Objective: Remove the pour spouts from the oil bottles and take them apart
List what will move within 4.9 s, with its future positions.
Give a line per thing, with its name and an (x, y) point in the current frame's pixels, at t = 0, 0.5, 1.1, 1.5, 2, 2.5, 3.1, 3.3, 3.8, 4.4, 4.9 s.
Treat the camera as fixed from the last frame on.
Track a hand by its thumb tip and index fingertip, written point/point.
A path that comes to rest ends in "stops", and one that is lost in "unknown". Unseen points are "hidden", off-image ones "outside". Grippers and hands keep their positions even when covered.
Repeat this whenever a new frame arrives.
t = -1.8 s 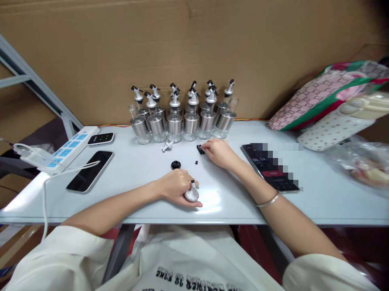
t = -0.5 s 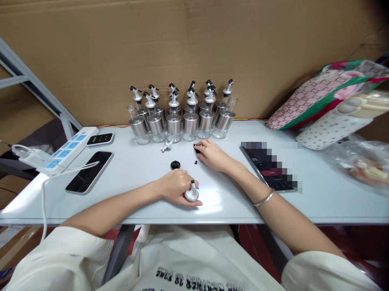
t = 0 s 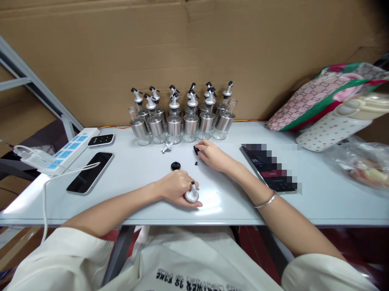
silver pour spout: (192, 195) (192, 192) (190, 190) (191, 190) (191, 187) (193, 192) stops
small black spout tip: (193, 184) (192, 180) (190, 177) (189, 176) (191, 173) (193, 170) (198, 159) (197, 158) (198, 162) (200, 161) (202, 160)
left hand: (201, 207)/(184, 196) (202, 206)/(183, 194) (198, 206)/(187, 194) (200, 204)/(184, 193) (199, 198)/(182, 192) (201, 201)/(186, 193) (202, 204)/(187, 194) stops
right hand: (199, 152)/(194, 150) (200, 149)/(194, 148) (192, 179)/(187, 181) (190, 178)/(190, 179) (186, 173)/(190, 178) (187, 165)/(199, 174) (200, 156)/(198, 161) (199, 156)/(198, 160) (196, 159)/(199, 165) (197, 160)/(198, 163) (201, 155)/(206, 162)

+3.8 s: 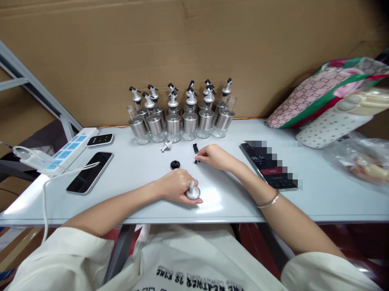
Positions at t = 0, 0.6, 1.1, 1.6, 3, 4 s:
right hand: (195, 158)/(199, 163) (196, 159)/(197, 162) (200, 154)/(205, 160) (199, 157)/(206, 163) (196, 156)/(207, 157) (199, 140)/(210, 158)

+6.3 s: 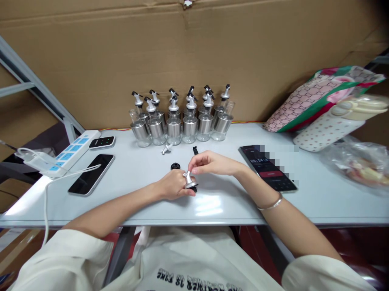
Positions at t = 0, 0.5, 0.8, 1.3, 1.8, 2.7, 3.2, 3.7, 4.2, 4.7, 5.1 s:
silver pour spout: (190, 181) (181, 176) (179, 179) (183, 181) (189, 166) (185, 156) (177, 154) (172, 158) (170, 157) (166, 148) (166, 149)
round black spout stopper: (193, 188) (188, 179) (187, 179) (189, 178) (194, 165) (188, 156) (180, 154) (177, 160) (177, 159) (197, 139) (191, 147)
left hand: (193, 196)/(187, 190) (187, 190)/(188, 177) (189, 188)/(181, 170) (195, 187)/(187, 174) (188, 174)/(180, 170) (182, 159)/(176, 165) (175, 153)/(164, 162) (172, 156)/(160, 168) (171, 157)/(161, 171) (166, 150)/(163, 153) (167, 153)/(165, 150)
right hand: (192, 174)/(190, 174) (191, 174)/(192, 170) (190, 186)/(188, 184) (189, 184)/(186, 184) (191, 160)/(201, 169) (187, 148)/(195, 166) (179, 156)/(181, 162) (176, 166)/(179, 162) (178, 164)/(177, 158) (202, 143)/(196, 137) (196, 151)/(191, 149)

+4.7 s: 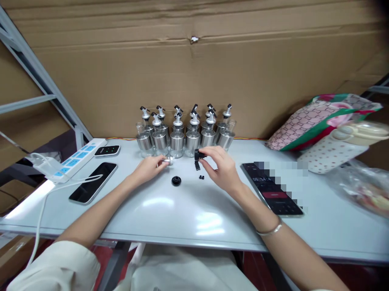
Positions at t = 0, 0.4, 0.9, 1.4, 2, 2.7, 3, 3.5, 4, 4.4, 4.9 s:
round black spout stopper: (199, 154) (193, 162) (186, 181) stops
glass oil bottle with steel sleeve: (160, 141) (160, 141) (160, 141) (160, 141) (159, 133) (193, 175) (192, 183) (199, 203) (199, 205) (196, 197) (194, 193)
silver pour spout: (156, 120) (156, 120) (156, 120) (156, 120) (154, 104) (186, 145) (180, 144) (185, 153) (186, 157) (183, 152) (184, 148)
black flip lever cap: (154, 114) (154, 114) (154, 114) (154, 114) (151, 94) (182, 136) (177, 136) (179, 142) (180, 145) (179, 141) (181, 138)
left hand: (169, 162)/(165, 165) (169, 165)/(167, 161) (168, 166)/(171, 160) (153, 132)/(148, 126) (164, 108)/(159, 108) (212, 151)/(193, 157) (203, 149)/(186, 156) (202, 167)/(188, 174) (204, 171)/(190, 179) (199, 159)/(186, 169) (203, 146)/(190, 162)
right hand: (204, 159)/(199, 152) (198, 166)/(193, 163) (190, 185)/(182, 183) (186, 183)/(178, 177) (202, 164)/(196, 157) (184, 188)/(189, 170) (187, 201)/(185, 187) (218, 219)/(184, 206) (214, 219)/(183, 211) (204, 204)/(181, 203) (202, 196)/(182, 198)

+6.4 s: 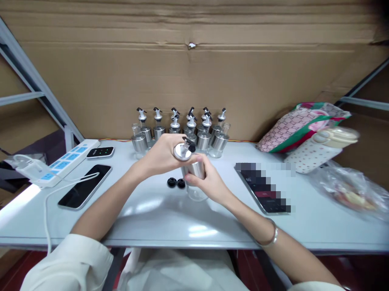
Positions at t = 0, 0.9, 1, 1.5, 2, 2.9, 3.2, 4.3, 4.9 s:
glass oil bottle with steel sleeve: (196, 172) (157, 146) (157, 146) (158, 143) stops
silver pour spout: (182, 151) (159, 132) (159, 131) (184, 183) (187, 189) (187, 191) (187, 194) (191, 214) (184, 190)
black flip lever cap: (191, 146) (164, 132) (165, 132) (191, 173) (192, 182) (192, 188) (190, 192) (188, 201) (186, 185)
left hand: (202, 159)/(186, 157) (165, 132)/(158, 136) (166, 133)/(159, 136) (195, 195)/(173, 190) (191, 210)/(177, 207) (188, 207)/(179, 203) (185, 213)/(177, 207) (189, 229)/(180, 228) (186, 207)/(174, 201)
right hand: (184, 174)/(190, 158) (189, 171)/(189, 160) (190, 170)/(190, 161) (189, 177)/(185, 167) (193, 184)/(186, 179) (190, 191)/(180, 179) (187, 204)/(181, 184) (184, 210)/(186, 197) (185, 196)/(185, 176)

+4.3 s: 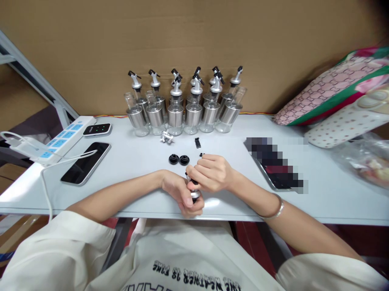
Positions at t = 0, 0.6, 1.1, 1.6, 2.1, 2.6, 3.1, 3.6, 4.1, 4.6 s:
silver pour spout: (194, 192) (186, 167) (192, 174) (187, 165) stops
black flip lever cap: (191, 179) (189, 161) (187, 163) (219, 136) (208, 148) (210, 148) (202, 145) (201, 143) stops
left hand: (191, 207)/(182, 204) (189, 184)/(176, 178) (195, 186)/(181, 185) (194, 183)/(180, 176) stops
right hand: (185, 188)/(188, 174) (188, 172)/(187, 152) (186, 169)/(182, 161) (219, 127)/(212, 142) (211, 144)/(212, 144) (219, 146)/(211, 148) (213, 149)/(200, 149) (210, 149)/(201, 131) (199, 146)/(196, 142) (193, 154)/(193, 148)

